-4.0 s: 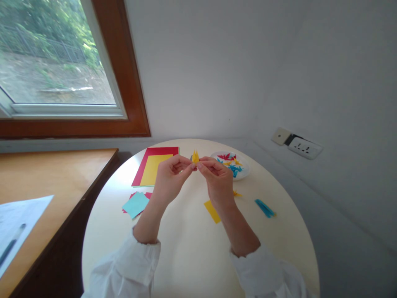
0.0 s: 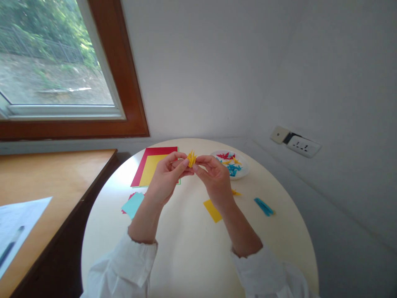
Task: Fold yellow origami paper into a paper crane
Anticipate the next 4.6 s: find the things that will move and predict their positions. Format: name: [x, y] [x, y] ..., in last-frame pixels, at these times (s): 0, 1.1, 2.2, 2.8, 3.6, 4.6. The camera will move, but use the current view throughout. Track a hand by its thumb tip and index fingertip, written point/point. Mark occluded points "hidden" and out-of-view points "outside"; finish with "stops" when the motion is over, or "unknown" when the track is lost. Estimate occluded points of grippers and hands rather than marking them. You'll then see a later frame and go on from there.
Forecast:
yellow paper crane: [192, 159] [192, 158] [192, 157] [187, 162] [188, 166] [189, 169]
left hand: [193, 159]/[188, 160] [195, 163]/[193, 158] [194, 162]/[190, 155] [191, 162]/[188, 164] [193, 164]/[192, 167] [190, 168]/[190, 170]
right hand: [192, 166]/[195, 161] [193, 165]/[193, 163] [194, 165]/[197, 165] [190, 169]/[191, 166] [193, 170]/[191, 170] [195, 171]/[187, 167]

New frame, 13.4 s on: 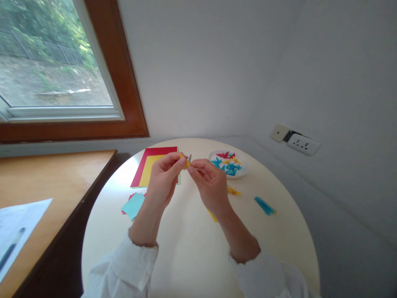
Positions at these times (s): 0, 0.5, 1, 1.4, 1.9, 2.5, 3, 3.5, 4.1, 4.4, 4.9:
yellow paper crane: [186, 162] [188, 163] [189, 165] [190, 165] [192, 163] [193, 162] [192, 159] [192, 158] [192, 157] [199, 154] [240, 158]
left hand: [189, 159]/[187, 160] [189, 156]/[188, 161] [186, 157]/[187, 161] [187, 158]/[187, 163] [191, 161]/[191, 164] [187, 156]/[187, 161] [183, 155]/[184, 158] [179, 151]/[181, 157] [179, 151]/[180, 157] [174, 148]/[177, 154] [163, 146]/[166, 152]
right hand: [187, 167]/[187, 168] [189, 166]/[190, 167] [191, 167]/[191, 168] [191, 166]/[192, 166] [197, 160]/[196, 159] [201, 158]/[199, 161] [202, 157]/[198, 161] [204, 157]/[200, 162] [204, 157]/[200, 161] [210, 154]/[207, 158] [249, 156]/[247, 158]

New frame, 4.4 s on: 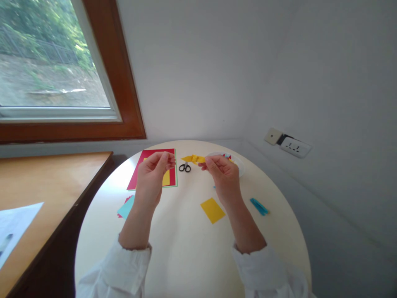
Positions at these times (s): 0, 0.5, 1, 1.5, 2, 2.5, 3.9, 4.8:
yellow paper crane: [194, 159] [234, 162] [235, 189] [237, 187] [236, 191] stops
small yellow paper square: [213, 210] [213, 210] [213, 210] [213, 210] [213, 210] [216, 216] [190, 218] [192, 226]
left hand: [170, 153]/[173, 158] [159, 151]/[162, 156] [155, 151]/[159, 156] [154, 150]/[157, 155] [153, 151]/[156, 155] [177, 163]/[179, 167] [188, 209]/[186, 213] [185, 226]/[191, 229]
right hand: [205, 158]/[202, 162] [243, 159]/[242, 161] [244, 187]/[243, 188] [245, 185]/[245, 186] [253, 179]/[250, 180] [218, 211]/[215, 210] [195, 213]/[190, 208] [204, 231]/[200, 235]

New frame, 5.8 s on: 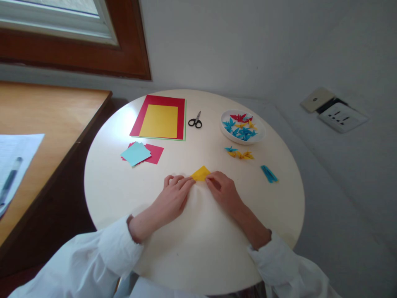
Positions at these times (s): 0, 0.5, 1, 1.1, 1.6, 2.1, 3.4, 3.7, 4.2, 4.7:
small yellow paper square: [201, 175] [197, 165] [197, 160] stops
left hand: [183, 193]/[198, 184] [187, 192]/[198, 182] [188, 192]/[196, 180] [188, 192]/[196, 179] [188, 193]/[195, 179] [189, 193]/[194, 179] [189, 193]/[194, 181] [188, 193]/[193, 180] [200, 203]/[204, 186] [199, 203]/[202, 187]

